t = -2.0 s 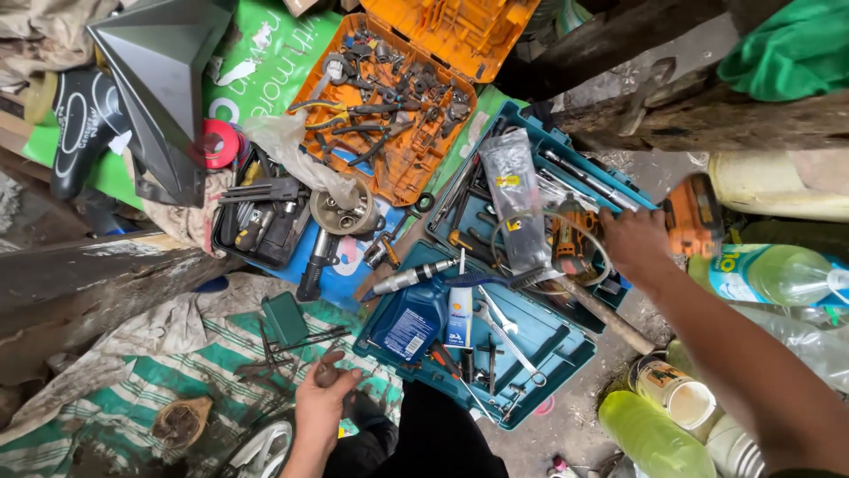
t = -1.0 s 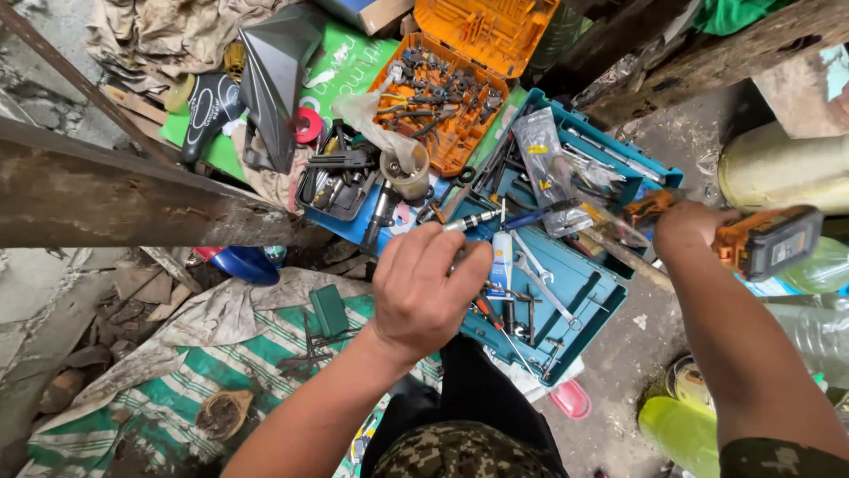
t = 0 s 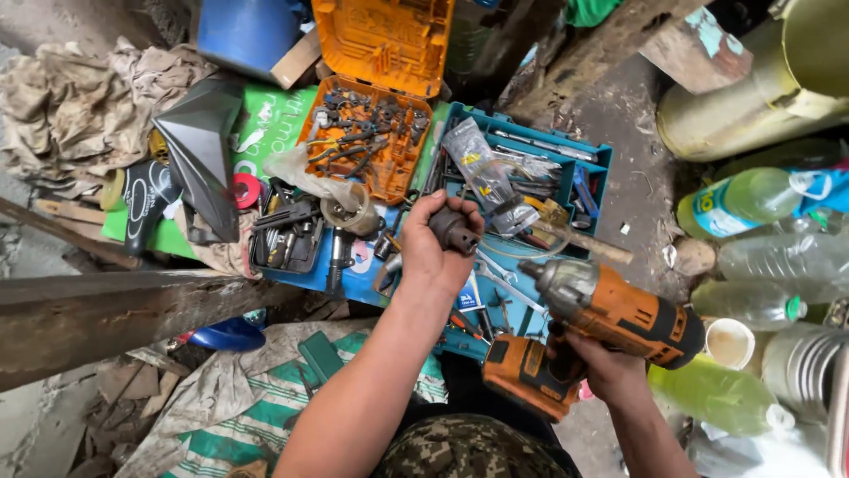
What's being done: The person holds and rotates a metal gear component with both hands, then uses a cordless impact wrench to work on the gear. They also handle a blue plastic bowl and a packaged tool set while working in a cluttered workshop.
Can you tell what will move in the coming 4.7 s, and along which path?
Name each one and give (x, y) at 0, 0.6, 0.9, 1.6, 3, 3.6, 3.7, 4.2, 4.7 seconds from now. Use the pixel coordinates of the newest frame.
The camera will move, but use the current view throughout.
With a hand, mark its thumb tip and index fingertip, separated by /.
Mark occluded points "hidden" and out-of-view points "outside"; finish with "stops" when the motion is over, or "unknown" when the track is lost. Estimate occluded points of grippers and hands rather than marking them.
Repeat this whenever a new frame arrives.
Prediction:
orange cordless impact wrench: (597, 325) (585, 364) (580, 359) (578, 354) (566, 368) (577, 366) (577, 366) (563, 367) (579, 369)
toothed metal drill chuck: (454, 231) (510, 248) (508, 242) (524, 229) (568, 263) (588, 262) (583, 261) (571, 258) (587, 266)
left hand: (441, 196)/(446, 202) (505, 215)/(499, 210) (508, 217)/(500, 213) (549, 226)/(540, 213) (599, 294)/(594, 247) (630, 297)/(616, 247) (626, 294)/(614, 248) (614, 286)/(605, 249) (626, 300)/(617, 248)
right hand: (569, 335)/(568, 320) (560, 377)/(533, 342) (559, 374)/(528, 340) (552, 365)/(524, 330) (580, 376)/(559, 360) (591, 370)/(568, 357) (590, 370)/(563, 347) (587, 353)/(552, 355) (592, 380)/(573, 367)

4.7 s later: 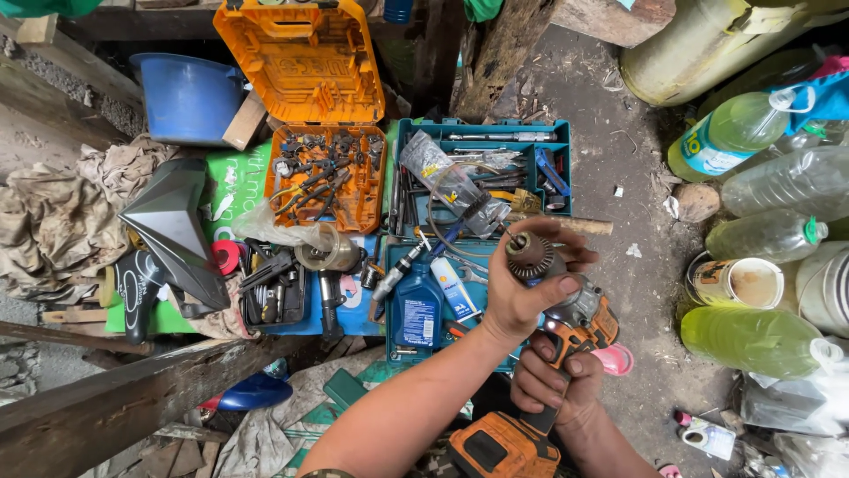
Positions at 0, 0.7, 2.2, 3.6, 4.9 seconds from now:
orange cordless impact wrench: (557, 358) (560, 358) (545, 285) (549, 340) (565, 466)
toothed metal drill chuck: (529, 255) (528, 255) (503, 223) (506, 269) (528, 366)
left hand: (571, 282)/(556, 230) (569, 282)/(553, 228) (372, 299)/(351, 296) (373, 340)/(367, 335) (381, 453)/(357, 440)
right hand: (572, 366)/(551, 358) (574, 365)/(552, 357) (554, 283)/(537, 284) (558, 337)/(542, 337) (577, 461)/(557, 455)

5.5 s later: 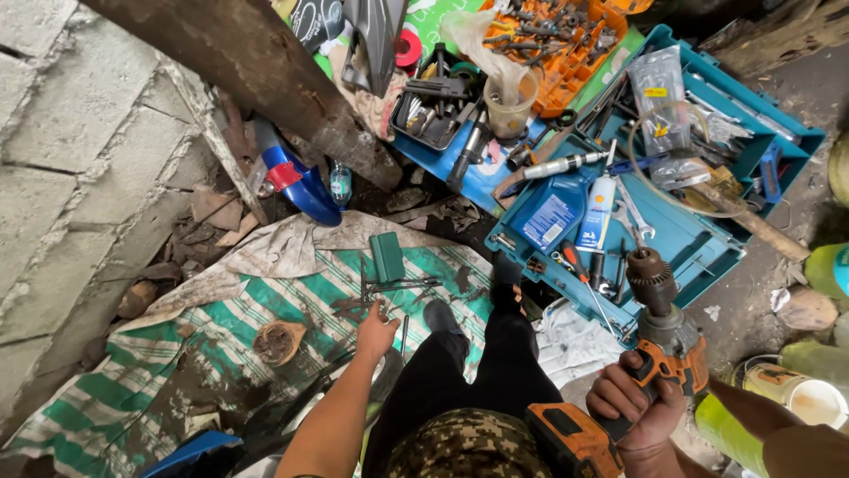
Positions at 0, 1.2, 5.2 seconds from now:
orange cordless impact wrench: (643, 378) (719, 415) (593, 212)
toothed metal drill chuck: (651, 279) (762, 324) (578, 160)
left hand: (398, 316)/(378, 299) (449, 284)/(434, 259) outside
right hand: (663, 380)/(639, 365) (733, 427)/(716, 406) (583, 221)/(603, 198)

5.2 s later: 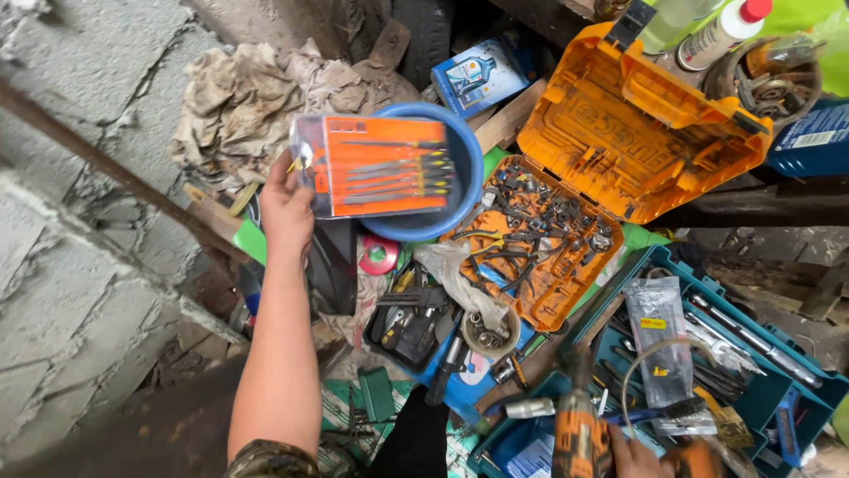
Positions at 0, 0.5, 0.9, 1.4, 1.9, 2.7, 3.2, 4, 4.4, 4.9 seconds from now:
orange cordless impact wrench: (597, 441) (636, 418) (691, 450) stops
toothed metal drill chuck: (580, 365) (572, 359) (565, 354) (565, 354) (565, 354) (565, 354) (565, 354) (565, 354) (559, 344) (549, 340)
orange packaged needle file set: (375, 165) (510, 349) (579, 465) outside (537, 456) (512, 414) (449, 361) (450, 375) stops
needle file with black and yellow handle: hidden hidden hidden hidden hidden hidden outside outside outside (678, 464)
left hand: (309, 187)/(292, 149) (418, 315)/(419, 251) (435, 397)/(439, 333) outside/(525, 436) (505, 426)/(511, 407) (501, 406)/(499, 393) (451, 367)/(450, 361) (529, 387)/(535, 384) (575, 354)/(545, 344) (575, 342)/(540, 351)
right hand: (585, 457)/(608, 421) (610, 420)/(625, 374) outside outside outside outside outside outside outside (645, 469)/(665, 469)

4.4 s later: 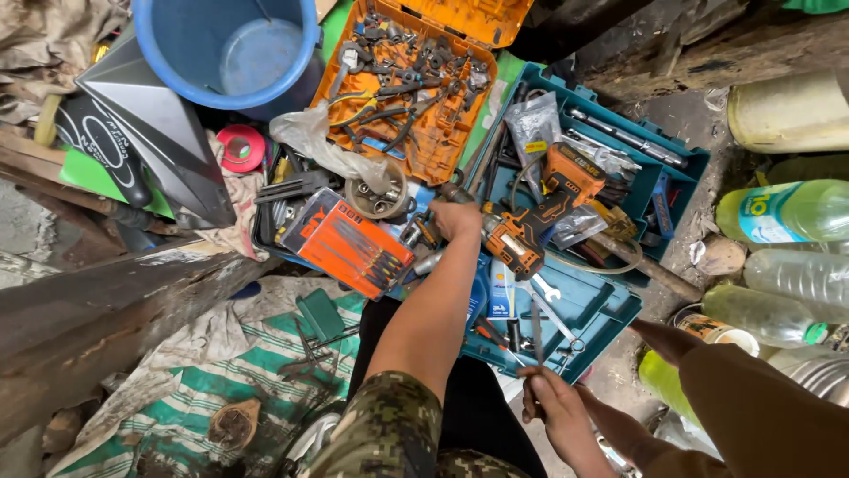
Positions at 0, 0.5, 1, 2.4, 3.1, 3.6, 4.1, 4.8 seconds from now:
orange cordless impact wrench: (537, 215) (537, 215) (525, 236) outside outside outside outside outside
toothed metal drill chuck: (455, 198) (445, 198) (445, 209) (433, 417) (477, 436) (504, 476) (499, 451) (485, 458)
needle file with black and yellow handle: (536, 339) (566, 264) (493, 217) hidden (566, 347) (535, 365) (600, 365) (534, 353)
left hand: (473, 204)/(444, 205) (469, 191)/(443, 214) (475, 217)/(444, 214) (377, 360)/(428, 352) (466, 394)/(489, 385) outside/(539, 446) (491, 404)/(515, 409) (474, 431)/(495, 371)
right hand: (536, 375)/(516, 374) (538, 278)/(557, 274) (537, 253)/(527, 229) (508, 442)/(475, 401) (545, 381)/(543, 390) outside/(491, 404) (585, 426)/(569, 435) (538, 417)/(518, 379)

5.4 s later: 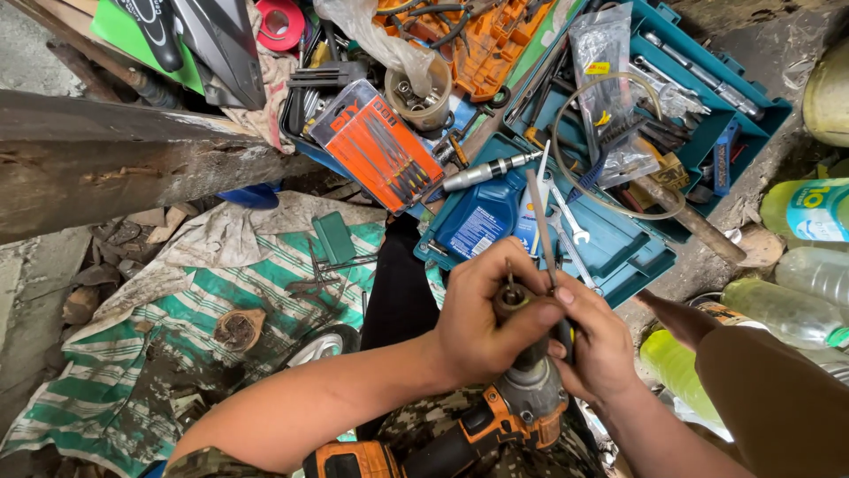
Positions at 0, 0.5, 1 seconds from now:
needle file with black and yellow handle: (545, 246) (527, 232) (558, 251)
left hand: (557, 301)/(536, 294) (564, 296)/(554, 290) (513, 290)/(537, 284)
right hand: (558, 290)/(531, 288) (555, 296)/(523, 263) (564, 305)/(541, 265)

